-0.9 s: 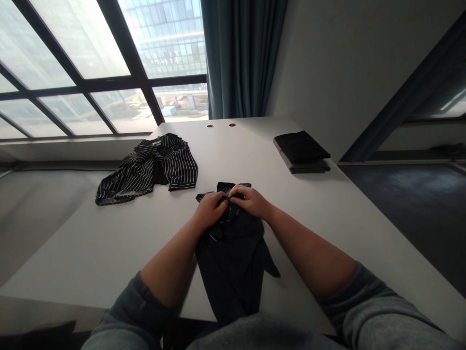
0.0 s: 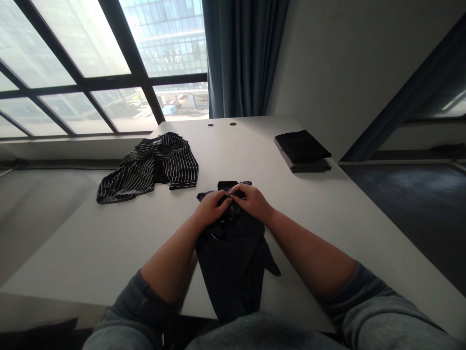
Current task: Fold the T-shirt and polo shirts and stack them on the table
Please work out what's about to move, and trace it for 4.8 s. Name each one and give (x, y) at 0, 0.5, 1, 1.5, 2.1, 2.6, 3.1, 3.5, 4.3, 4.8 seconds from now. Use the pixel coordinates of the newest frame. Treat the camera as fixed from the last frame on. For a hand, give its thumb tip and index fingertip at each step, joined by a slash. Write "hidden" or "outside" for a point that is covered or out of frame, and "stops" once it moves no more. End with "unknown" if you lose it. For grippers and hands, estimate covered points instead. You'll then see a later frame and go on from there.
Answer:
navy polo shirt with white trim: (232, 247) (231, 246) (230, 245) (230, 243) (230, 238) (238, 207) (232, 220) (230, 219) (233, 221) (234, 221)
left hand: (229, 200)/(230, 201) (223, 195)/(225, 193) (212, 197)/(213, 194) (200, 183)/(201, 180) (200, 172)/(198, 173) (207, 125)/(210, 124) (213, 181)/(208, 178) (193, 176)/(192, 172) (147, 169)/(147, 167) (194, 176)/(185, 172)
right hand: (231, 196)/(230, 195) (237, 194)/(233, 182) (248, 185)/(245, 184) (245, 193)/(240, 193) (264, 168)/(263, 169) (258, 104)/(255, 100) (259, 173)/(260, 171) (273, 180)/(270, 175) (280, 184)/(274, 181) (292, 187)/(294, 176)

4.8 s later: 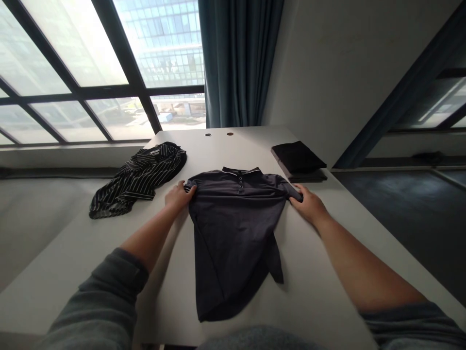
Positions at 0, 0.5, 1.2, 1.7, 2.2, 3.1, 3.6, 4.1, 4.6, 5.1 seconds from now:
navy polo shirt with white trim: (234, 233) (228, 231) (233, 233) (239, 241) (241, 254) (242, 253) (242, 253) (240, 240) (240, 234) (239, 229)
left hand: (193, 187)/(184, 183) (174, 182)/(174, 178) (213, 288)/(223, 265) (172, 287)/(174, 287) (143, 326)/(149, 328) (200, 296)/(213, 270) (203, 303)/(215, 276) (225, 192)/(222, 186) (225, 182)/(219, 174) (223, 178)/(218, 171)

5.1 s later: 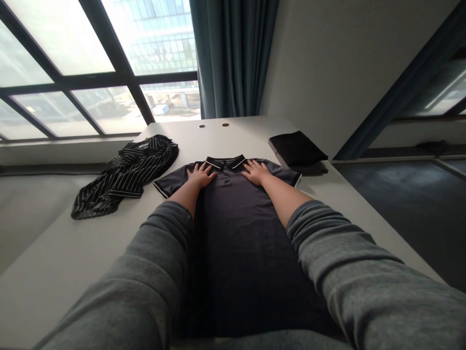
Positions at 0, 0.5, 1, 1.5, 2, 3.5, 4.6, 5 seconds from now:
left hand: (217, 172)/(212, 165) (216, 169)/(212, 162) (219, 189)/(216, 178) (220, 207)/(216, 194) (211, 230)/(210, 209) (178, 187)/(182, 179) (196, 171)/(197, 166) (199, 170)/(198, 162)
right hand: (241, 172)/(243, 163) (240, 169)/(242, 161) (245, 167)/(245, 163) (208, 181)/(201, 176) (200, 180)/(195, 173) (202, 174)/(200, 165) stops

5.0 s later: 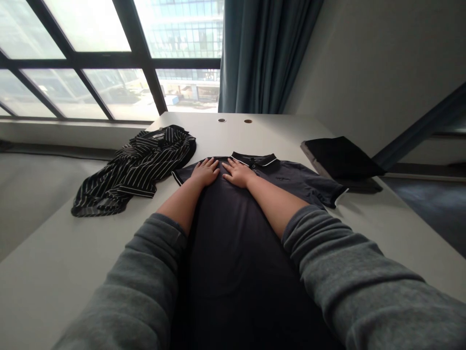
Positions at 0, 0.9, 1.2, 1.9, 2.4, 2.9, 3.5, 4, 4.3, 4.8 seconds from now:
left hand: (220, 170)/(218, 161) (205, 167)/(201, 159) (202, 179)/(202, 169) (190, 180)/(185, 171) (224, 209)/(222, 192) (221, 247)/(221, 220) (233, 274)/(237, 240) (241, 329)/(253, 279) (244, 340)/(256, 314) unknown

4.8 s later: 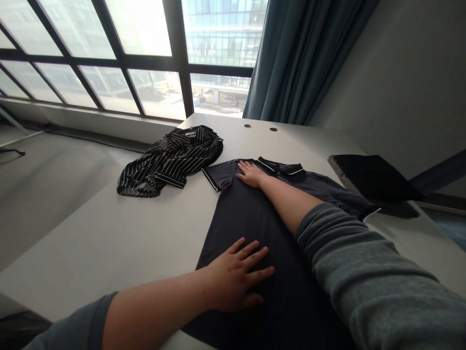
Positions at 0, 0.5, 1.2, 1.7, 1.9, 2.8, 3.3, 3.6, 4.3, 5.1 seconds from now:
right hand: (236, 175)/(237, 164) (239, 177)/(240, 166) (341, 315)/(324, 271) (340, 333)/(321, 285) (346, 304)/(328, 265) (349, 226)/(346, 216) (357, 222)/(350, 211) (348, 225)/(348, 210) (351, 226)/(352, 210) (376, 205)/(374, 189)

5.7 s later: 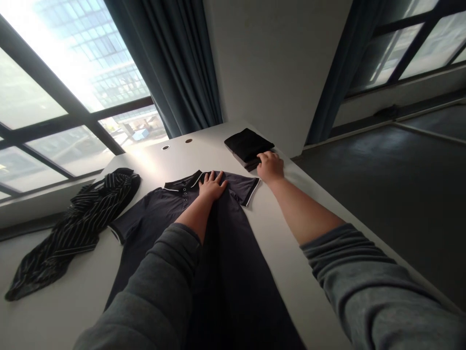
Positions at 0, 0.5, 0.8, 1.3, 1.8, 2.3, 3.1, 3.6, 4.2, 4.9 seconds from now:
left hand: (228, 181)/(222, 171) (225, 180)/(220, 173) (231, 181)/(224, 183) (244, 193)/(236, 182) (249, 205)/(242, 191) (244, 211)/(237, 198) (230, 216)/(227, 202) (191, 204)/(189, 193) (170, 198)/(167, 191) (171, 193)/(169, 187)
right hand: (261, 164)/(257, 158) (243, 189)/(244, 179) (243, 187)/(245, 177) (244, 187)/(246, 176) (245, 186)/(246, 175) (243, 181)/(241, 173) (236, 190)/(235, 178) (226, 204)/(220, 191) stops

